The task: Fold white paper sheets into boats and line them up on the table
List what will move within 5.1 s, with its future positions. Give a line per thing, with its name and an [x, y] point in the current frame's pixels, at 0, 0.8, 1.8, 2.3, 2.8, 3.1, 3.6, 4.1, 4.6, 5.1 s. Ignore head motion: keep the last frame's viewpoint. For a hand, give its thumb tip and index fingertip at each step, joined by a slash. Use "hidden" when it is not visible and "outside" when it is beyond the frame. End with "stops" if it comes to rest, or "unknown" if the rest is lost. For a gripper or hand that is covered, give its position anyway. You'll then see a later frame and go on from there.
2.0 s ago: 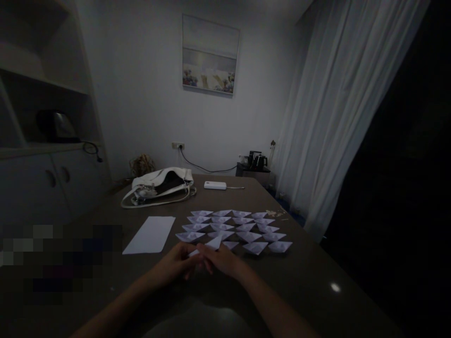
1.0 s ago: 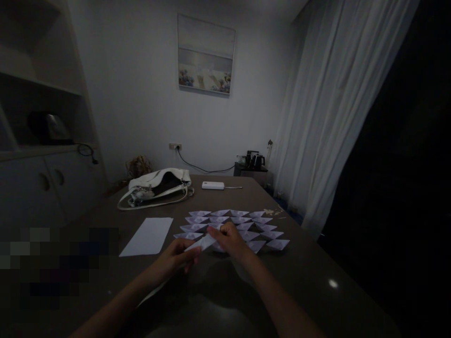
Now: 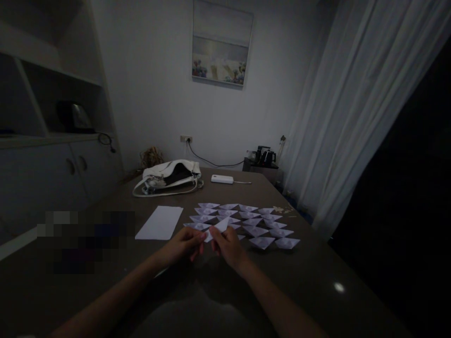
white paper boat: [218, 229] [210, 228] [209, 231] [206, 232] [207, 229] [209, 229] [207, 228] [207, 229] [205, 231] [205, 233]
left hand: [209, 232]/[202, 255] [210, 241]/[216, 232] [210, 239]/[213, 243] [209, 238]/[211, 237] [207, 237]/[212, 238] [208, 239]/[213, 233] [203, 229]/[206, 225] [204, 232]/[205, 229] stops
right hand: [210, 225]/[214, 249] [205, 235]/[202, 237] [205, 233]/[207, 243] [205, 233]/[202, 240] [206, 235]/[203, 242] [208, 237]/[205, 238] [208, 228]/[204, 230] [206, 230]/[203, 232] stops

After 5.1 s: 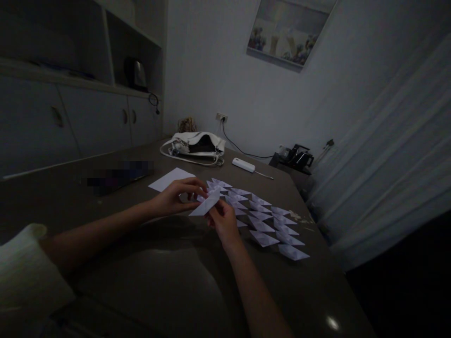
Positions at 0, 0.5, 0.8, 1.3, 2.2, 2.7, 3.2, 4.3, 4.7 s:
left hand: [203, 205]/[208, 200] [202, 212]/[207, 211] [202, 211]/[207, 213] [206, 203]/[208, 204] [202, 206]/[210, 205] [202, 209]/[205, 209] [206, 201]/[211, 196] [203, 201]/[207, 197] [203, 196]/[207, 198]
right hand: [207, 202]/[204, 205] [201, 210]/[203, 207] [202, 211]/[202, 208] [209, 206]/[209, 205] [207, 205]/[208, 206] [201, 207]/[201, 206] [213, 201]/[212, 198] [219, 196]/[220, 199] [227, 195]/[223, 204]

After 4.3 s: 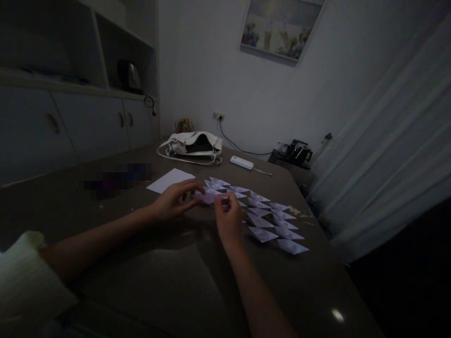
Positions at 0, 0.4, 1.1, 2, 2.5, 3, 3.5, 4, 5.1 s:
white paper boat: [210, 197] [210, 199] [203, 205] [202, 208] [198, 215] [198, 216] [198, 207] stops
left hand: [201, 200]/[205, 196] [201, 196]/[205, 198] [195, 198]/[198, 202] [196, 205]/[198, 207] [177, 191]/[176, 186] [183, 209]/[178, 206] [186, 206]/[188, 208] [187, 203]/[185, 206] [185, 196]/[176, 184]
right hand: [217, 195]/[218, 197] [225, 193]/[221, 203] [231, 194]/[226, 197] [230, 195]/[224, 199] [229, 195]/[223, 199] [214, 216]/[207, 212] [211, 212]/[210, 212] [214, 208]/[212, 210] [216, 205]/[213, 205]

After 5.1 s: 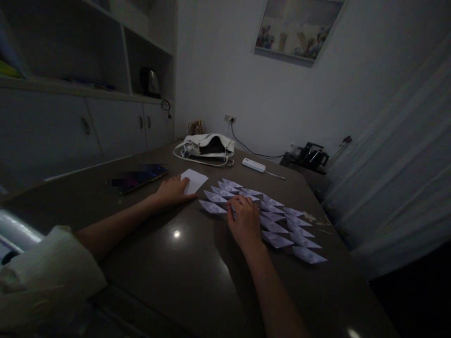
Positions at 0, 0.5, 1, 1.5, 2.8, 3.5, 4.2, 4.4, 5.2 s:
left hand: [198, 195]/[190, 183] [188, 187]/[185, 180] [189, 198]/[190, 189] [190, 195]/[193, 189] unknown

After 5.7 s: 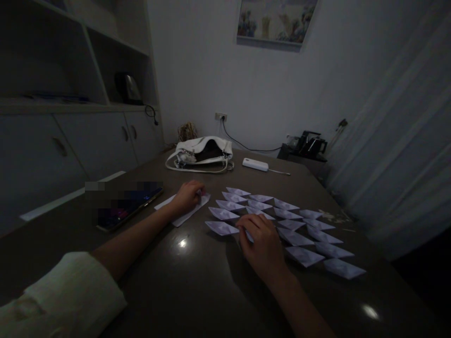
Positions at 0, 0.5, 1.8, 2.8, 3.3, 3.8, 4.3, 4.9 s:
white paper sheet: [184, 206] [184, 206] [184, 206] [184, 206] [184, 206] [178, 200] [178, 202] [183, 193]
left hand: [194, 197]/[204, 196] [195, 194]/[201, 194] [195, 188]/[199, 185] [204, 185]/[199, 189] [204, 193]/[200, 187] [204, 199]/[202, 192] [201, 202]/[200, 194] [197, 181]/[202, 169]
right hand: [243, 227]/[236, 228] [243, 227]/[237, 227] [243, 227]/[236, 228] [244, 227]/[237, 228] [244, 227]/[237, 228] [245, 226]/[238, 227] [247, 225]/[240, 226] [250, 224]/[244, 221]

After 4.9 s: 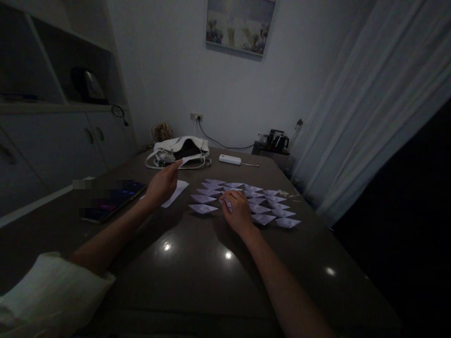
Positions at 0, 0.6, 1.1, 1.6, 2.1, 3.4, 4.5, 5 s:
white paper sheet: [171, 173] [213, 209] [204, 215] [207, 233] [203, 236] [201, 248] stops
left hand: [178, 173]/[182, 163] [205, 200]/[208, 194] [200, 205]/[201, 199] [196, 225]/[193, 226] unknown
right hand: [224, 201]/[219, 200] [245, 183]/[229, 187] [210, 213]/[209, 207] [213, 233]/[212, 225] [221, 225]/[217, 225] [211, 240]/[205, 237] [212, 243]/[206, 241] [212, 243]/[206, 241]

